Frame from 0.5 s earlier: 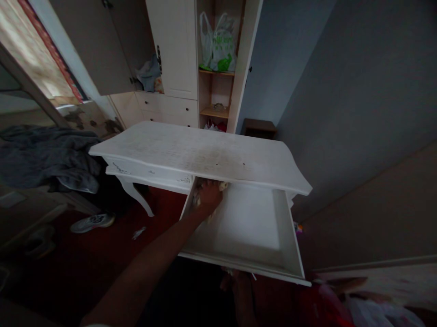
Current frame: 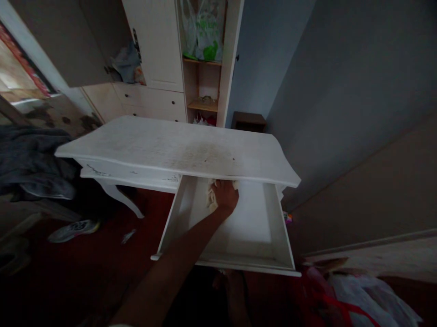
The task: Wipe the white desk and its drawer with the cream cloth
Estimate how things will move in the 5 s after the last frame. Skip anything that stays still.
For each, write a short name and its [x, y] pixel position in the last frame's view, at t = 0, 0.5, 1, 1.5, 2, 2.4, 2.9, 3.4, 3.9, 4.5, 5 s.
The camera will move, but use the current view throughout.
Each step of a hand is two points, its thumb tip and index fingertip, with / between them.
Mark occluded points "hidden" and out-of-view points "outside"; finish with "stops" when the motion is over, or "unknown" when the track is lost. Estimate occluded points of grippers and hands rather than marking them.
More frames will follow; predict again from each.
cream cloth: [216, 193] [244, 192] [250, 240] [239, 243] [198, 232] [197, 209] [200, 199] [193, 198] [197, 212] [201, 199] [198, 198]
white desk drawer: [228, 224] [218, 225] [218, 217] [222, 218] [229, 221] [232, 227] [234, 225] [235, 228] [234, 225] stops
left hand: [234, 188]/[228, 182] [266, 193]/[263, 184] [270, 244]/[275, 240] [258, 259]/[261, 255] [198, 245]/[215, 245] [191, 203]/[207, 199] [200, 200]/[206, 187] [187, 197]/[197, 184] [199, 213]/[201, 203] [208, 198]/[205, 187] [206, 185]/[206, 181]
right hand: [217, 263]/[217, 255] [220, 262]/[209, 275] [228, 259]/[215, 278] [227, 264]/[219, 277] [226, 261]/[217, 283] [227, 262]/[217, 276] [222, 264]/[223, 256] [223, 266]/[224, 258] [222, 262]/[223, 256] stops

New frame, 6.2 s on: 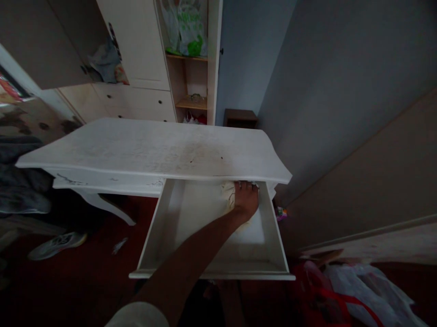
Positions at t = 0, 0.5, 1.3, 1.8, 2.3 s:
cream cloth: [234, 197] [237, 209] [252, 207] [255, 226] [241, 239]
left hand: [254, 192]/[254, 188] [254, 229]/[260, 227] [251, 188]/[253, 182] [267, 221]/[284, 220] [249, 266]/[267, 284]
right hand: [217, 267]/[216, 260] [213, 268]/[213, 261] [218, 274]/[205, 285] [218, 275]/[206, 291] [219, 274]/[209, 288]

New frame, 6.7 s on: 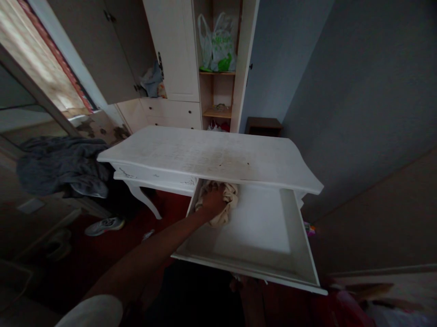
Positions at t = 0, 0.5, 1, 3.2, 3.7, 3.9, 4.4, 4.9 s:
cream cloth: [221, 202] [262, 203] [271, 243] [218, 222] [230, 191] [228, 152] [214, 156] [209, 158]
white desk drawer: [249, 233] [243, 229] [237, 224] [245, 227] [243, 227] [243, 232] [242, 230] [243, 224]
left hand: [228, 198]/[223, 185] [280, 213]/[279, 194] [284, 250]/[285, 237] [217, 218]/[225, 214] [227, 184]/[238, 173] [225, 145]/[229, 128] [214, 165]/[218, 148] [204, 164]/[204, 144]

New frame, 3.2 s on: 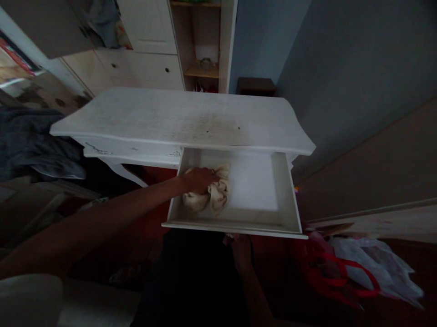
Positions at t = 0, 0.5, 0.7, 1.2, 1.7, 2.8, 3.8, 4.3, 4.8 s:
cream cloth: [209, 191] [219, 158] [212, 108] [199, 121] [193, 123] [194, 123] [193, 123] [191, 124] [190, 156]
white desk drawer: [236, 193] [233, 193] [234, 197] [233, 195] [235, 190] [236, 167] [235, 160] stops
left hand: [207, 187]/[216, 183] [215, 150]/[226, 136] [207, 97]/[212, 72] [199, 131]/[202, 110] [187, 131]/[185, 106] [187, 131]/[185, 107] [186, 130]/[184, 108] [180, 125]/[181, 109] [183, 164]/[178, 148]
right hand: [231, 231]/[225, 243] [229, 230]/[224, 241] [225, 226]/[224, 239] [236, 232]/[226, 239] [240, 230]/[231, 232] [237, 176]/[232, 182] [236, 153]/[227, 164] [272, 117]/[273, 122] unknown

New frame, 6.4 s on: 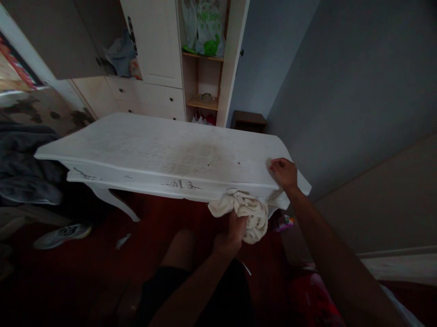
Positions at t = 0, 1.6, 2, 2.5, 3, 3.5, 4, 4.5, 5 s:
cream cloth: [242, 213] [268, 206] [270, 206] [227, 207] [191, 193] [215, 197] [242, 207] [259, 229] [215, 145]
left hand: [248, 211]/[244, 204] [273, 214]/[276, 205] [274, 217]/[276, 207] [226, 213]/[227, 200] [189, 198]/[188, 186] [220, 209]/[223, 199] [252, 215]/[252, 206] [253, 224]/[256, 217] [210, 146]/[213, 131]

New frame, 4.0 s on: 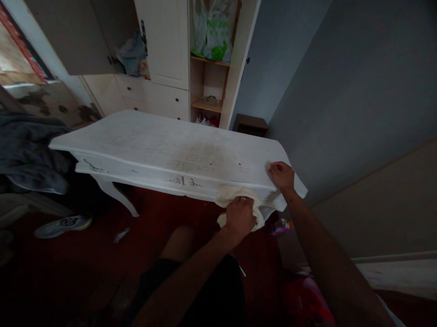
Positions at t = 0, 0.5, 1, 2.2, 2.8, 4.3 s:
cream cloth: [240, 206] [255, 228] [219, 146] [237, 157] stops
left hand: [250, 214]/[251, 205] [250, 222]/[254, 216] [214, 145]/[218, 132] [234, 161]/[232, 153] [211, 190]/[202, 205] [226, 187]/[231, 195]
right hand: [273, 166]/[269, 166] [273, 166]/[269, 165] [273, 165]/[269, 166] [273, 166]/[269, 166] [274, 160]/[271, 166] [279, 161]/[278, 164]

